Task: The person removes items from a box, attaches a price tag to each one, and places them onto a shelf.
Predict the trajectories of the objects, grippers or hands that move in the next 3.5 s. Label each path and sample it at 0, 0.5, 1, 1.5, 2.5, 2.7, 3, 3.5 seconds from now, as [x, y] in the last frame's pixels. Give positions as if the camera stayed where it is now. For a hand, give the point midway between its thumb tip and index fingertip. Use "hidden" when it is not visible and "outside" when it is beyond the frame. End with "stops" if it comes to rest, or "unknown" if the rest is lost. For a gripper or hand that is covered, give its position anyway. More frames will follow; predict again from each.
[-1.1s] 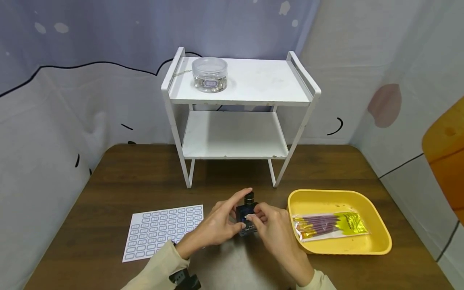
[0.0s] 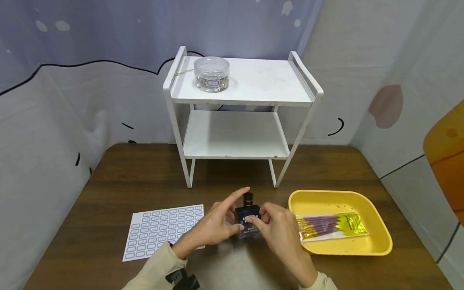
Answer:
blue perfume bottle: [248, 218] [249, 219] [248, 219] [246, 216] [243, 215] [242, 213] [243, 207] [250, 200]
small price sticker: [247, 219] [248, 219] [247, 218] [245, 214] [243, 214] [241, 213] [243, 208] [250, 201]
left hand: [243, 206] [243, 206] [241, 204] [238, 201] [238, 202] [237, 201] [237, 197] [244, 188]
right hand: [251, 217] [250, 213] [250, 220] [250, 220] [266, 185] [286, 153] [304, 124] [305, 119]

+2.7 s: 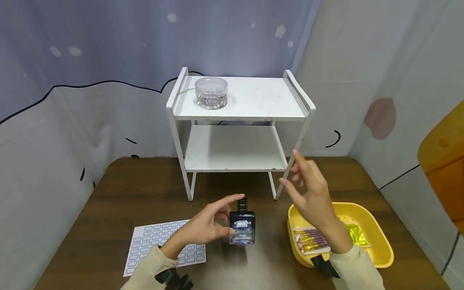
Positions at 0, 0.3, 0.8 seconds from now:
blue perfume bottle: [242, 224] [242, 218] [249, 210]
small price sticker: [241, 224] [242, 219] [249, 211]
left hand: [237, 212] [237, 207] [243, 199]
right hand: [283, 164] [299, 136] [301, 131]

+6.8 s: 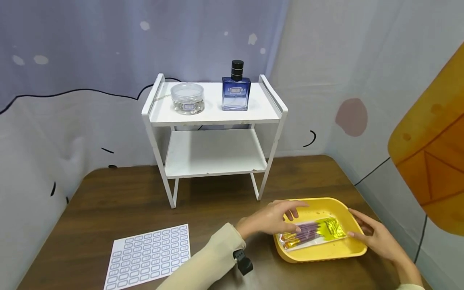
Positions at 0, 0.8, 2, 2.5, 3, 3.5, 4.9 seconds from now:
pack of paintbrushes: [308, 233] [311, 233] [310, 235] [311, 234] [310, 234] [310, 231] [260, 212]
left hand: [300, 216] [301, 227] [305, 231] [304, 230] [303, 226] [305, 218] [254, 203]

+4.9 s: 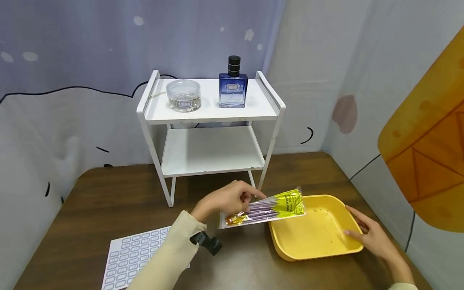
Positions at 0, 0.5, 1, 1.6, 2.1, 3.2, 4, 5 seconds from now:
pack of paintbrushes: [259, 210] [225, 221] [219, 231] stops
sheet of price stickers: [144, 256] [144, 256] [144, 256] [144, 256] [144, 256] [144, 256] [143, 256] [117, 260]
left hand: [252, 201] [222, 210] [217, 223] [219, 225] [208, 213] [139, 243] [137, 245] [102, 241]
right hand: [340, 216] [340, 216] [340, 217] [339, 217] [340, 216] [267, 199] [225, 219] [208, 226]

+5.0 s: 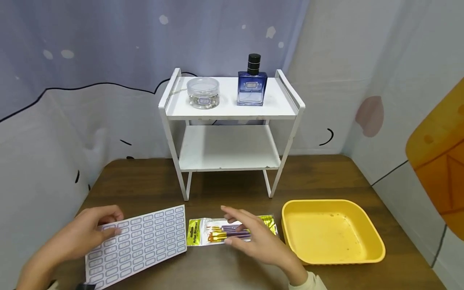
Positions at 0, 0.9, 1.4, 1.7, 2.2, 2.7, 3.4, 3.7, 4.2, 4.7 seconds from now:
sheet of price stickers: [138, 246] [205, 242] [214, 226] [218, 223] [226, 223] [230, 222] [227, 217] [231, 218] [228, 219] [225, 219]
small price sticker: hidden [164, 219] [179, 212] [184, 210] [197, 207] [206, 207] [213, 204] [215, 205] [218, 206] [224, 206]
left hand: [123, 228] [180, 213] [175, 204] [180, 204] [191, 202] [202, 199] [209, 197] [211, 197] [214, 198] [218, 198]
right hand: [221, 221] [228, 223] [239, 212] [245, 211] [255, 207] [262, 199] [258, 190] [250, 193] [233, 200] [224, 205]

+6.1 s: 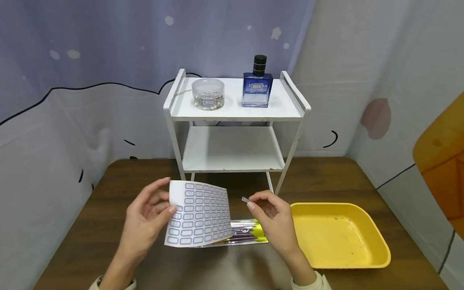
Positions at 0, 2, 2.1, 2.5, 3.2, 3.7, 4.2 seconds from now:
sheet of price stickers: [200, 214] [146, 234] stops
small price sticker: [246, 200] [241, 227] stops
right hand: [245, 203] [240, 226] stops

